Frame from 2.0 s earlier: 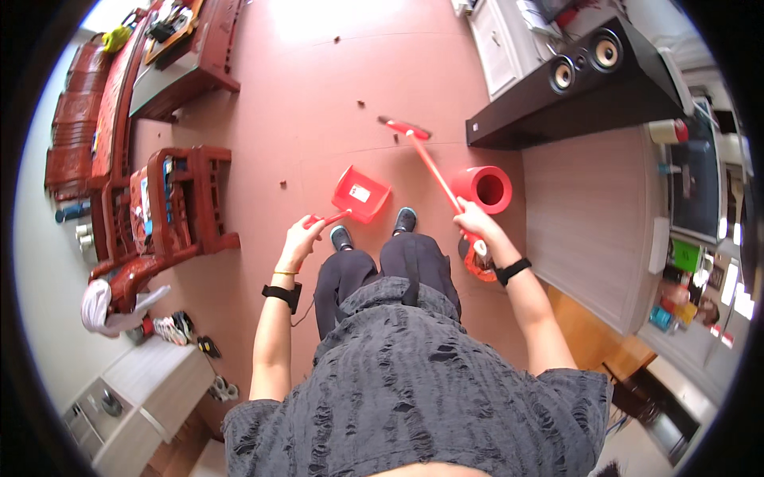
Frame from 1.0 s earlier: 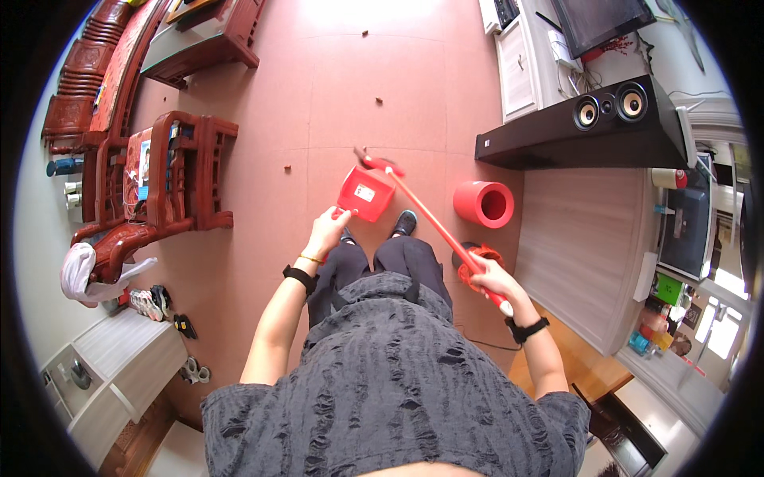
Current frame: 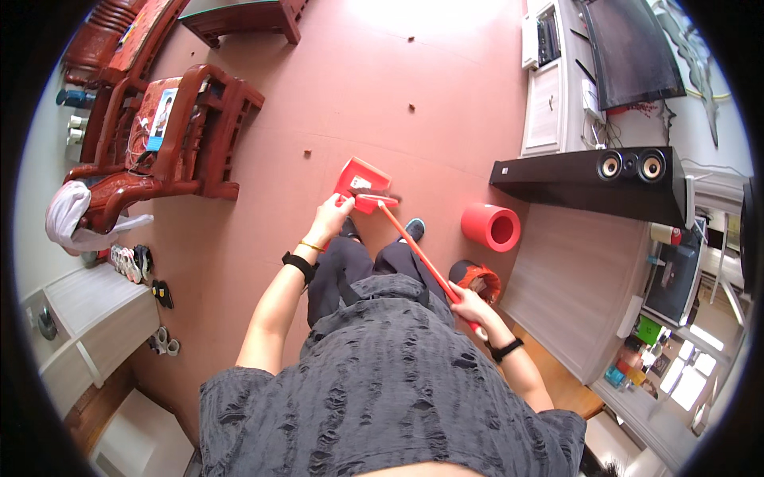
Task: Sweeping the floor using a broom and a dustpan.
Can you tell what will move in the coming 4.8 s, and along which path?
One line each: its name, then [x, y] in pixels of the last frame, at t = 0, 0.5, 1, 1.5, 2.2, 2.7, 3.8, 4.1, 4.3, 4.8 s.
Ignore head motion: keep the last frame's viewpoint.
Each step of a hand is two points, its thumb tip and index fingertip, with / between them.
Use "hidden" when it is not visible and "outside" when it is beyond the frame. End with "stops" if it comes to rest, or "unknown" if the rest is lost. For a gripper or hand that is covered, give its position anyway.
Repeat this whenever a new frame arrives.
red broom: [406, 236] [368, 190] [308, 132] [327, 217] [286, 179] [293, 187] [288, 196] [320, 225] [339, 227] [428, 163]
red long-handled dustpan: [361, 185] [309, 203] [272, 213] [271, 213] [276, 236] [279, 237] [273, 244] [275, 245] [285, 230] [330, 148]
left hand: [351, 195]/[346, 203] [275, 231]/[283, 236] [255, 239]/[260, 242] [244, 236]/[252, 238] [252, 263]/[257, 267] [265, 258]/[270, 260] [258, 262]/[266, 264] [260, 262]/[269, 262] [257, 258]/[264, 258] [281, 178]/[285, 179]
right hand: [450, 298]/[444, 271] [431, 269]/[427, 237] [345, 160]/[342, 155] [390, 241]/[377, 225] [337, 196]/[331, 189] [329, 203]/[332, 203] [329, 219]/[324, 207] [366, 241]/[357, 229] [396, 250]/[386, 236] [441, 243]/[438, 243]

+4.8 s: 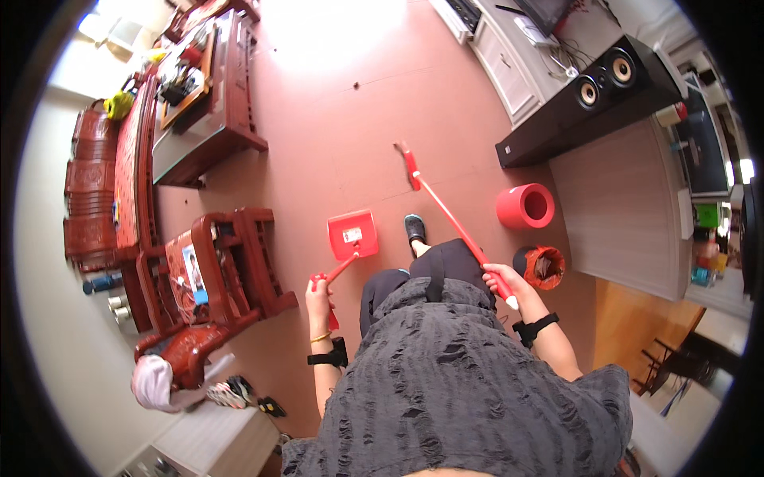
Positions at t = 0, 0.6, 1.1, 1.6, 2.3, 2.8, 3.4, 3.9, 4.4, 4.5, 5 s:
red broom: [439, 203] [497, 220] [431, 126] [436, 137] [401, 121] [425, 82] [388, 118] [407, 103] [376, 113] [376, 113] [442, 136]
red long-handled dustpan: [352, 236] [374, 130] [360, 94] [349, 87] [343, 95] [348, 85] [353, 81] [344, 85] [341, 94] [340, 96] [351, 100]
left hand: [325, 281]/[329, 280] [302, 191]/[311, 190] [299, 126]/[305, 130] [327, 93]/[325, 99] [332, 79]/[330, 90] [325, 80]/[323, 92] [325, 77]/[323, 89] [321, 83]/[318, 95] [304, 101]/[305, 110] [300, 103]/[301, 112] [291, 107]/[295, 115]
right hand: [486, 266]/[483, 266] [501, 258]/[506, 261] [457, 156]/[452, 159] [442, 184]/[440, 184] [418, 149]/[416, 151] [426, 107]/[431, 107] [437, 150]/[430, 140] [424, 136]/[425, 126] [392, 147]/[393, 139] [391, 149]/[393, 143] [421, 173]/[424, 174]

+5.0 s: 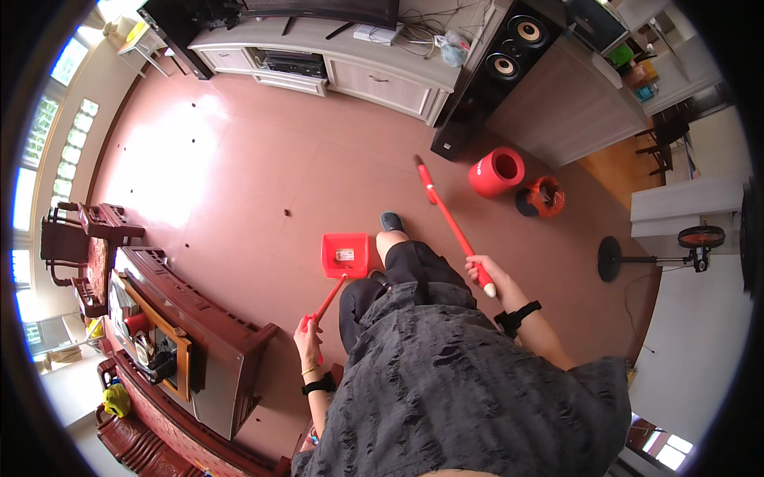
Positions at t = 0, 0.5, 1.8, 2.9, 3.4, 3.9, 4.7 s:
red broom: [446, 215] [468, 200] [398, 105] [295, 69] [238, 109] [217, 125] [271, 159]
red long-handled dustpan: [345, 256] [313, 235] [276, 221] [260, 222] [251, 204] [250, 185] [270, 198]
left hand: [312, 314]/[318, 313] [289, 328]/[299, 319] [274, 309]/[282, 303] [281, 262]/[289, 260] [287, 241]/[295, 240] [279, 216]/[287, 219] [270, 222]/[281, 224]
right hand: [466, 258]/[464, 255] [470, 202]/[473, 204] [414, 110]/[415, 114] [316, 62]/[317, 63] [258, 90]/[260, 92] [231, 103]/[233, 103] [280, 106]/[284, 108]

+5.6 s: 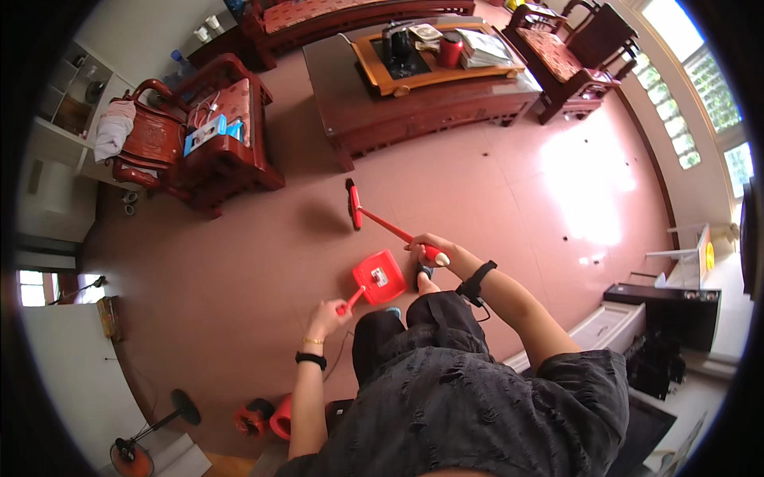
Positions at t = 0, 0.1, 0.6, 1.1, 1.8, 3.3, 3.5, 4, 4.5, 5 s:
red broom: [382, 223] [376, 217] [454, 209] [485, 222] [414, 164] [532, 150] [522, 151] [492, 167] [522, 147] [565, 194]
red long-handled dustpan: [378, 278] [381, 280] [380, 233] [382, 193] [385, 193] [505, 122] [498, 123] [493, 121] [498, 128] [511, 142]
left hand: [346, 316]/[344, 314] [343, 322]/[344, 319] [319, 328]/[324, 325] [319, 233]/[324, 234] [327, 205]/[332, 209] [481, 96]/[479, 101] [485, 99]/[480, 106] [486, 94]/[481, 102] [481, 93]/[476, 102] [483, 104]/[481, 109]
right hand: [406, 248]/[404, 251] [404, 225]/[400, 229] [497, 237]/[487, 235] [477, 257]/[477, 257] [433, 186]/[423, 185] [521, 171]/[521, 172] [507, 175]/[509, 175] [490, 218]/[494, 211] [511, 181]/[510, 181] [568, 215]/[567, 217]

